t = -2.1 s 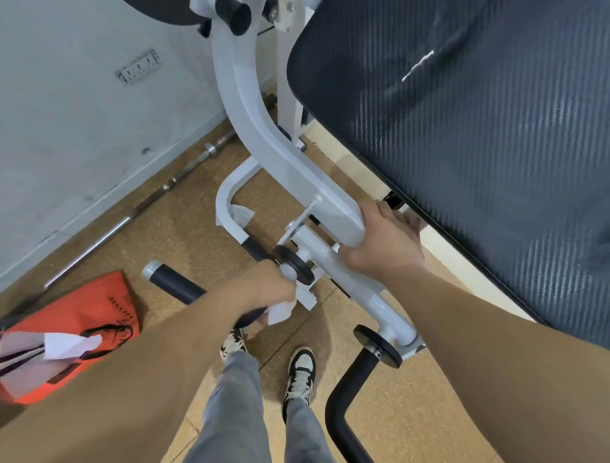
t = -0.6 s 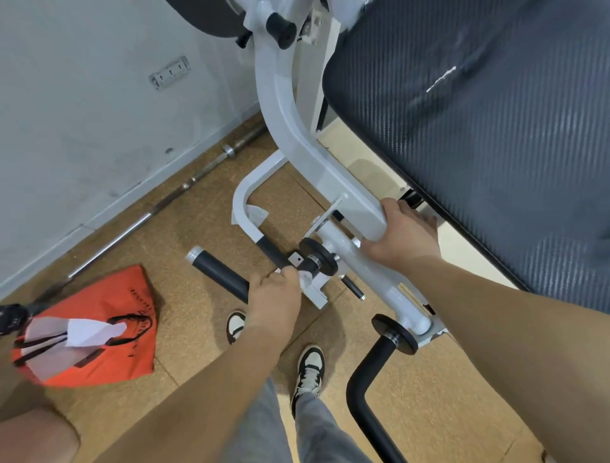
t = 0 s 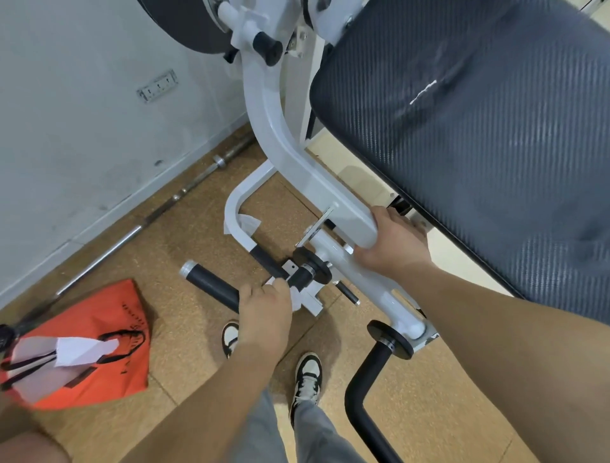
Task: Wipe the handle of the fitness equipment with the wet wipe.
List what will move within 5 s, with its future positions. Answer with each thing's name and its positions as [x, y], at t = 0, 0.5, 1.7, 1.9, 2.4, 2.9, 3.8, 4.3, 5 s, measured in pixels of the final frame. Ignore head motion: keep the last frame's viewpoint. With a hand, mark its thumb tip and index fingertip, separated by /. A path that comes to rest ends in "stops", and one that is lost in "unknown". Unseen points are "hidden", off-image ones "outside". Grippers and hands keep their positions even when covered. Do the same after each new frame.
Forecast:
white wet wipe: [292, 298] [289, 298] [274, 312] [262, 323] [245, 319] [232, 304] [217, 287] [216, 289] [266, 318]
left hand: [270, 312]/[272, 298] [268, 315]/[272, 303] [252, 315]/[251, 314] [236, 311]/[252, 306] [211, 311]/[232, 306] [208, 294]/[223, 288] [183, 294]/[182, 290] [187, 303]/[187, 292] [238, 307]/[244, 310]
right hand: [356, 250]/[368, 218] [356, 248]/[368, 216] [355, 284]/[388, 228] stops

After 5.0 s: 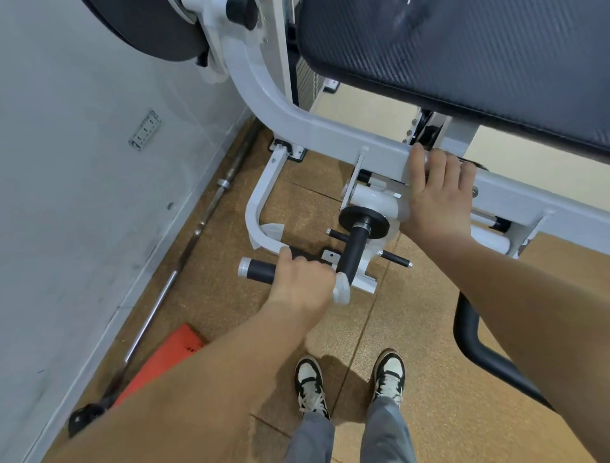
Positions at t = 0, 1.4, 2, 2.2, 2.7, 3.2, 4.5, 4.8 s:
white wet wipe: [340, 289] [337, 212] [347, 284] [313, 286] [357, 304] [369, 240] [333, 301] [236, 287]
left hand: [308, 288]/[315, 288] [332, 224]/[332, 222] [328, 302]/[338, 267] [295, 303]/[308, 266] [351, 332]/[342, 273] [373, 262]/[348, 216] [342, 295]/[336, 284] [241, 283]/[236, 274]
right hand: [419, 221]/[425, 152] [402, 180]/[415, 149] [403, 180]/[418, 147] [404, 181]/[418, 145] [402, 182]/[414, 147] [404, 184]/[409, 149] [408, 185]/[413, 149] [406, 188]/[422, 150]

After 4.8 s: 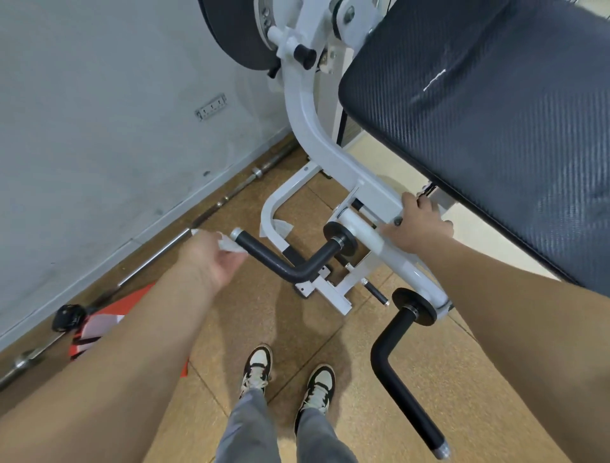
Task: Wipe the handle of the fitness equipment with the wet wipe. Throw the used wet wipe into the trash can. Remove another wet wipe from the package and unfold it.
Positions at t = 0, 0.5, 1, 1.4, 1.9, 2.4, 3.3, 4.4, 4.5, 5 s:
white wet wipe: [223, 242] [211, 315] outside outside outside hidden hidden hidden hidden hidden
left hand: [227, 241]/[227, 235] [217, 310]/[217, 293] outside outside outside outside outside outside outside outside
right hand: [381, 224]/[406, 201] [228, 287]/[221, 318] outside outside outside outside outside outside outside outside

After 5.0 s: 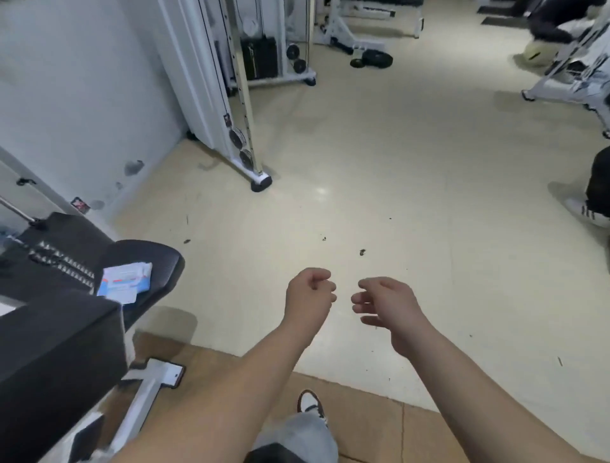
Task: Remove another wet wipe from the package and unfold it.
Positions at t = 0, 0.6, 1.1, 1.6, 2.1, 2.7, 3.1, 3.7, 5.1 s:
left hand: [326, 288]/[330, 278] [224, 213]/[226, 210] [135, 254]/[137, 251] [138, 268]/[130, 276] [122, 274]/[122, 281] [124, 274]/[123, 280] [122, 275]/[124, 280] [115, 274]/[115, 279] [113, 278]/[117, 280]
right hand: [365, 287]/[359, 289] [256, 174]/[253, 179] [152, 208]/[150, 211] [131, 260]/[131, 264] [145, 265]/[137, 268] [152, 262]/[127, 266] [150, 265]/[129, 266] [147, 269]/[130, 268] [141, 270]/[130, 269]

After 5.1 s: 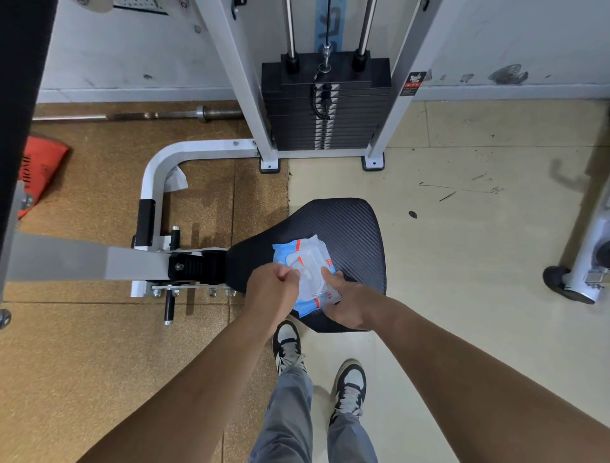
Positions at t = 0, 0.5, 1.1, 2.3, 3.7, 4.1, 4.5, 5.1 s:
white wet wipe: [303, 277] [311, 285] [322, 285] [329, 285] [366, 307] [423, 421] outside hidden
left hand: [294, 270]/[290, 288] [301, 285]/[306, 281] [294, 282]/[293, 276] [307, 273]/[299, 285] [289, 286]/[279, 272] [421, 405]/[410, 376] outside unknown
right hand: [323, 300]/[324, 266] [321, 307]/[323, 269] [319, 271]/[307, 275] [352, 261]/[323, 274] [376, 282]/[368, 284] [428, 410]/[418, 366] outside unknown

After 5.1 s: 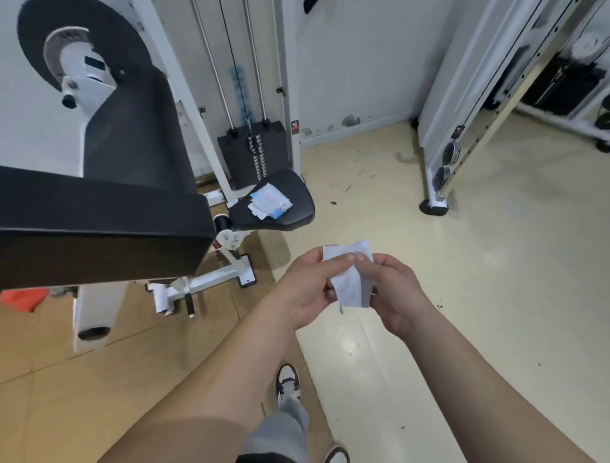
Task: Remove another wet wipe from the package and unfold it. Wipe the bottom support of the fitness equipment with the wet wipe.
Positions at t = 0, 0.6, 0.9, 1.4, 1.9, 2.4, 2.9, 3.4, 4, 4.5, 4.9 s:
white wet wipe: [349, 275] [192, 391] outside outside outside outside [39, 267] [119, 277] [143, 294] [170, 302] [187, 301]
left hand: [353, 260]/[350, 256] [185, 377]/[200, 362] outside outside outside outside [38, 246]/[46, 255] [111, 262]/[121, 267] [135, 275]/[143, 281] [160, 288]/[163, 293] [160, 296]/[163, 291]
right hand: [354, 259]/[355, 266] [200, 363]/[214, 374] outside/[1, 421] outside outside outside [39, 271]/[37, 271] [114, 274]/[123, 272] [144, 296]/[152, 292] [186, 295]/[186, 293] [193, 293]/[201, 286]

